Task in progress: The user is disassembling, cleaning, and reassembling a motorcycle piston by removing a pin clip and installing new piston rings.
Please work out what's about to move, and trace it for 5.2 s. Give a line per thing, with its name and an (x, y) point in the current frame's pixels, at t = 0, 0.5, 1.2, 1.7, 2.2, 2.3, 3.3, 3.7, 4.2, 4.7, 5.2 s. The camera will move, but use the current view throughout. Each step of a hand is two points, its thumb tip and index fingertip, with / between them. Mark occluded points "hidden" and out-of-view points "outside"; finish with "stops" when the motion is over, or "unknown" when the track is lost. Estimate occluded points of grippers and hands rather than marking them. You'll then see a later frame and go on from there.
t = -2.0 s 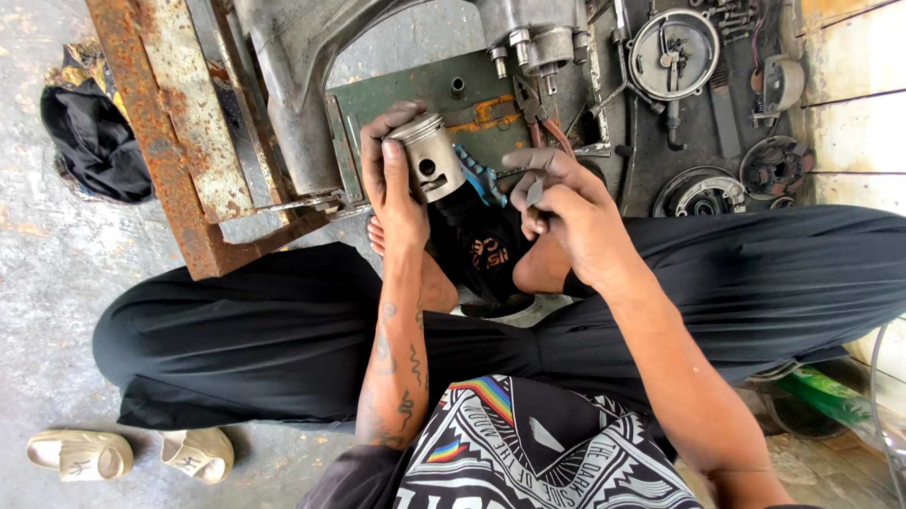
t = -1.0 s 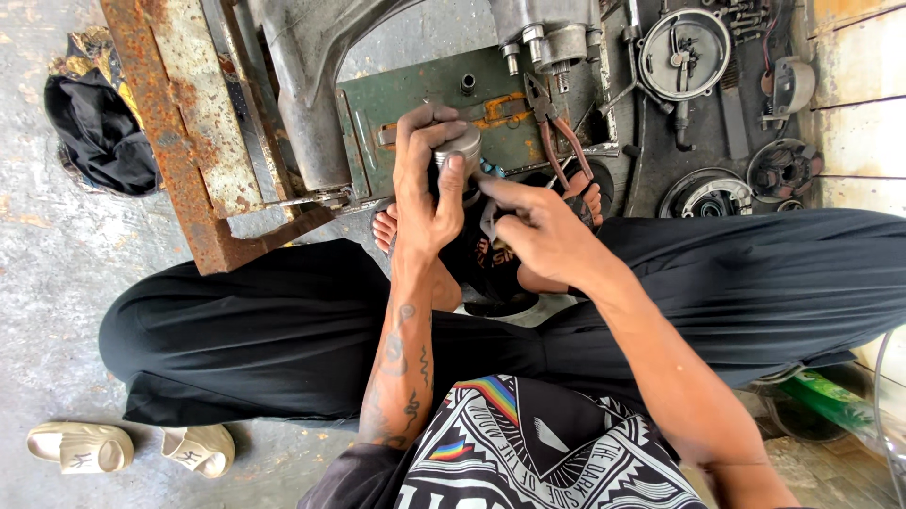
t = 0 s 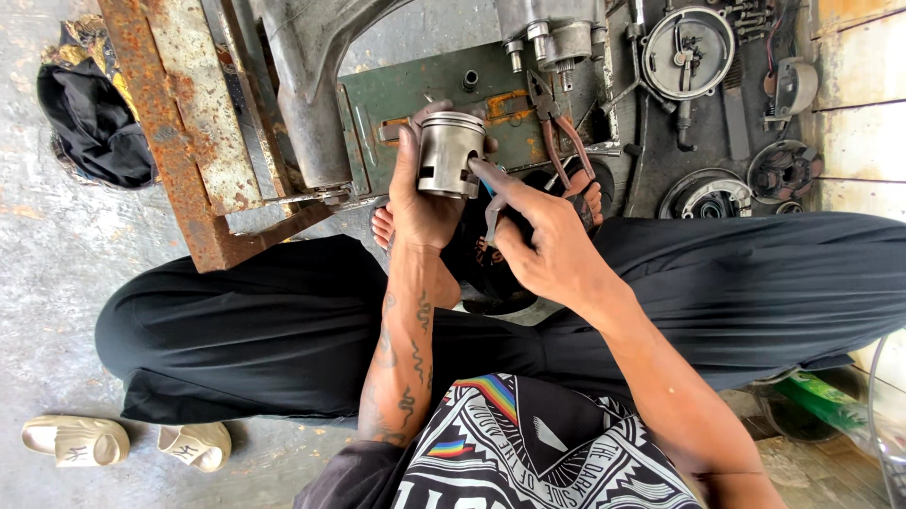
silver motorcycle piston: (450, 156) (455, 167) (433, 161) (445, 156) (493, 186) (495, 184) (484, 176) (477, 167) (469, 167) (477, 170) (474, 172)
small folded piece of sandpaper: (494, 216) (502, 213) (574, 174) (530, 175) (518, 147) (516, 147) (507, 148) (517, 155) (499, 169) stops
left hand: (406, 136)/(445, 105) (438, 151)/(452, 119) (404, 147)/(427, 111) (415, 143)/(429, 103) (504, 160)/(507, 142) (504, 157)/(508, 141) (495, 147)/(501, 137) (456, 131)/(480, 126) (439, 129)/(467, 118) (458, 134)/(477, 126) (456, 138)/(477, 132)
right hand: (509, 224)/(472, 165) (512, 213)/(473, 165) (575, 171)/(566, 163) (540, 167)/(534, 151) (524, 141)/(523, 133) (524, 142)/(518, 136) (505, 152)/(505, 142) (530, 149)/(530, 150) (502, 173)/(504, 169) (513, 157)/(510, 166) (507, 176)/(506, 165)

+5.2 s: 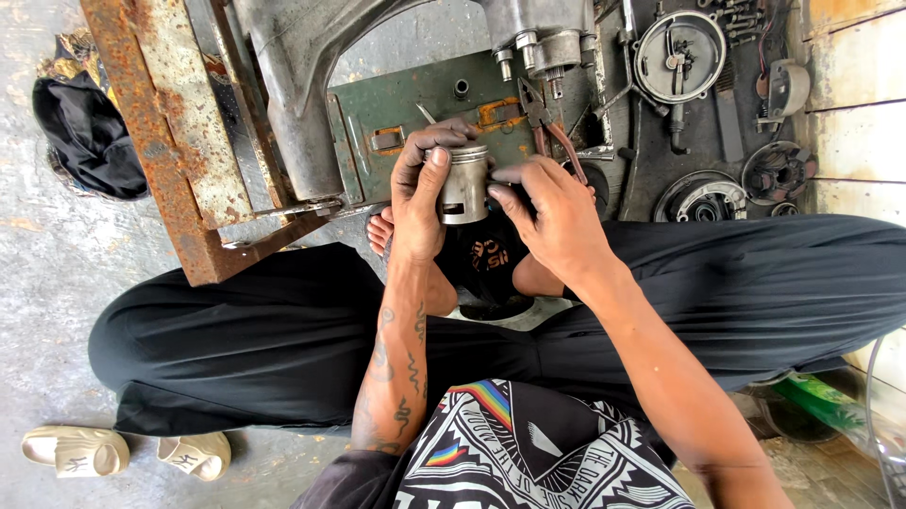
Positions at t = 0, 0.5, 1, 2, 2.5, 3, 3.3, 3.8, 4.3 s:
silver motorcycle piston: (462, 185) (438, 179) (401, 161) (437, 166) (455, 184) (422, 161) (467, 167) (469, 163) (460, 164)
small folded piece of sandpaper: (494, 180) (534, 168) hidden hidden hidden hidden hidden hidden hidden
left hand: (443, 152)/(464, 146) (406, 151)/(429, 137) (373, 141)/(376, 130) (406, 137)/(429, 120) (441, 147)/(462, 141) (392, 141)/(414, 124) (439, 153)/(458, 112) (435, 150)/(451, 104) (430, 152)/(439, 104)
right hand: (495, 187)/(494, 176) (540, 161)/(533, 176) (453, 167)/(457, 151) (460, 184)/(462, 164) (465, 205)/(477, 191) (483, 187)/(517, 141) (442, 207)/(483, 150) (461, 205)/(470, 176) (445, 210)/(465, 163)

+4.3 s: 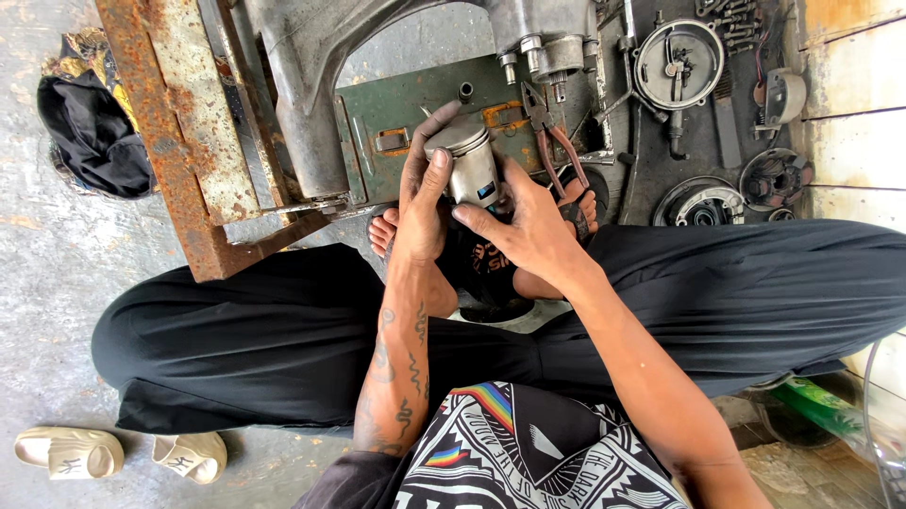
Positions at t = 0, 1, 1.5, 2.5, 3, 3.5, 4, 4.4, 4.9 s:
silver motorcycle piston: (467, 163) (461, 167) (418, 158) (489, 180) (484, 174) (484, 175) (484, 174) (481, 152) (503, 158)
blue-handled screwdriver: (426, 113) (456, 150) (466, 163) (615, 151) (613, 148) (594, 158) (595, 146) stops
left hand: (438, 150)/(447, 104) (437, 143)/(440, 107) (386, 123)/(388, 110) (473, 149)/(479, 131) (466, 142)/(470, 125) (469, 143)/(469, 125) (452, 139)/(487, 121) (505, 168)/(467, 114) (534, 194)/(495, 106)
right hand: (453, 208)/(471, 162) (481, 168)/(489, 131) (474, 193)/(494, 173) (620, 162)/(627, 165) (617, 156)/(629, 158) (600, 172)/(616, 166) (523, 158)/(516, 141) (496, 181)/(504, 124) (515, 177)/(525, 116)

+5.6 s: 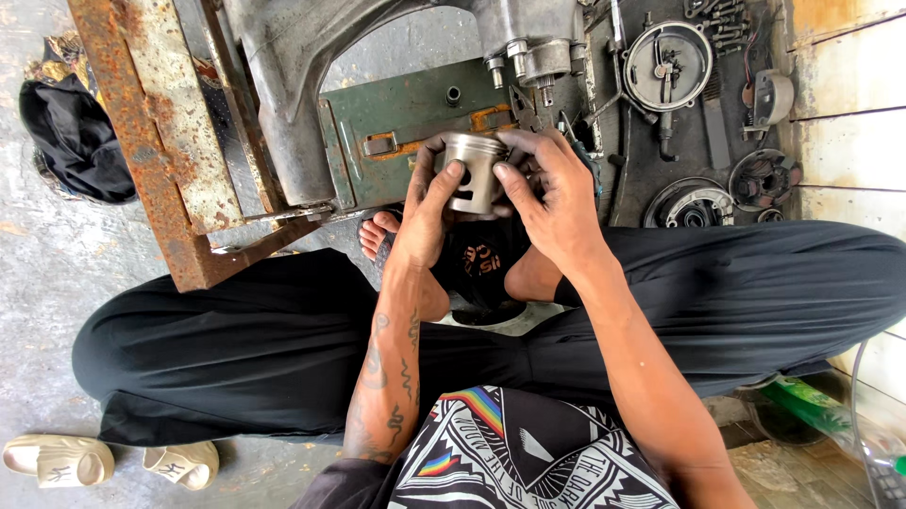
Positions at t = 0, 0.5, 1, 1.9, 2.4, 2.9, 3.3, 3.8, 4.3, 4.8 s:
silver motorcycle piston: (473, 173) (475, 186) (475, 192) (476, 196) (489, 159) (465, 171) (483, 172) (485, 171) (474, 174) (472, 176)
left hand: (461, 160)/(452, 135) (473, 149)/(465, 147) (469, 144)/(480, 165) (432, 137)/(480, 141) (505, 189)/(479, 130) (473, 177)/(458, 147) (494, 196)/(476, 149) (484, 176)/(477, 140) (460, 158)/(463, 143) (452, 166)/(450, 153)
right hand: (497, 163)/(500, 134) (498, 167)/(503, 156) (496, 173)/(490, 168) (472, 201)/(484, 137) (513, 156)/(514, 141) (502, 176)/(499, 141) (521, 183)/(508, 134) (519, 165)/(514, 134) (502, 195)/(503, 137) (498, 201)/(496, 139)

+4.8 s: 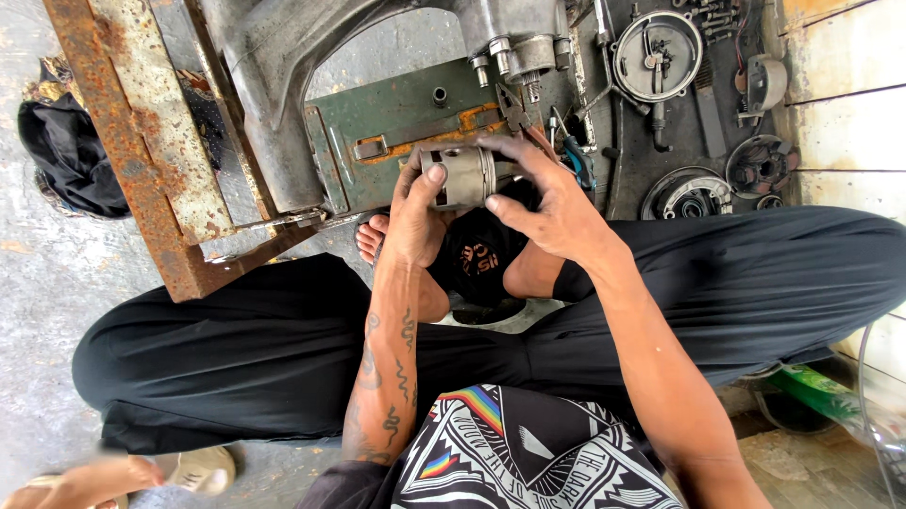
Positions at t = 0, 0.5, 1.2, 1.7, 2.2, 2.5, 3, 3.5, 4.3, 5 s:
left hand: (437, 168)/(438, 155) (435, 141)/(425, 140) (431, 141)/(431, 150) (437, 146)/(437, 159) (436, 142)/(437, 159) (437, 145)/(435, 160) (445, 154)/(439, 167) (454, 151)/(443, 131) (465, 173)/(461, 140) (452, 159)/(457, 152)
right hand: (484, 201)/(479, 139) (487, 185)/(485, 135) (476, 200)/(477, 156) (477, 199)/(480, 159) (475, 201)/(477, 163) (475, 198)/(478, 166) (488, 180)/(488, 166) (501, 166)/(504, 156) (507, 160)/(504, 145) (497, 165)/(489, 149)

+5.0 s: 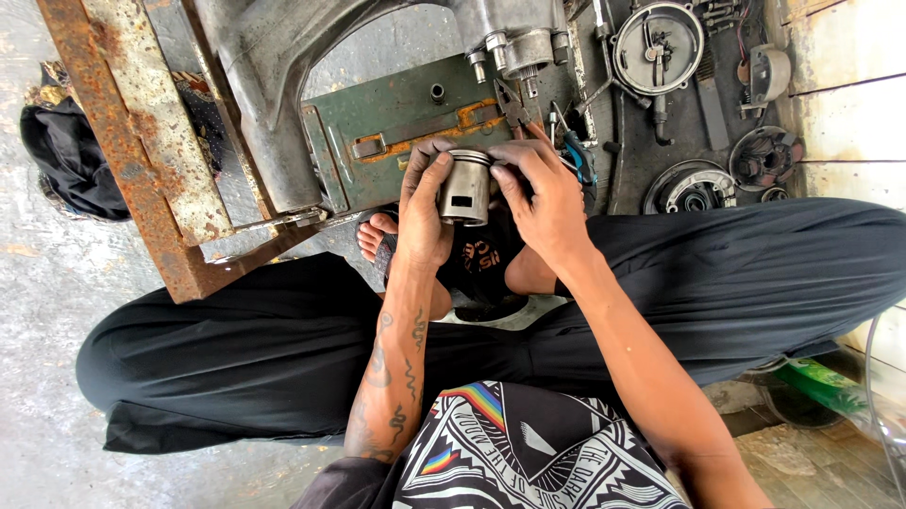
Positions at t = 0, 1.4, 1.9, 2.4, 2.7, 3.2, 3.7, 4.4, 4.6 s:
silver motorcycle piston: (466, 187) (470, 199) (450, 198) (453, 212) (450, 202) (419, 172) (424, 171) (429, 165) (424, 160)
left hand: (450, 156)/(455, 149) (422, 152)/(448, 177) (425, 130)/(480, 142) (417, 136)/(469, 161) (409, 138)/(458, 155) (361, 145)/(412, 132) (367, 150)/(414, 126) (394, 153)/(405, 123) (417, 156)/(395, 114)
right hand: (495, 161)/(487, 146) (477, 155)/(466, 175) (448, 241)/(448, 176) (448, 244)/(446, 197) (456, 240)/(455, 204) (432, 215)/(435, 190) (439, 215)/(434, 184) (447, 211)/(457, 180) (450, 203)/(462, 169)

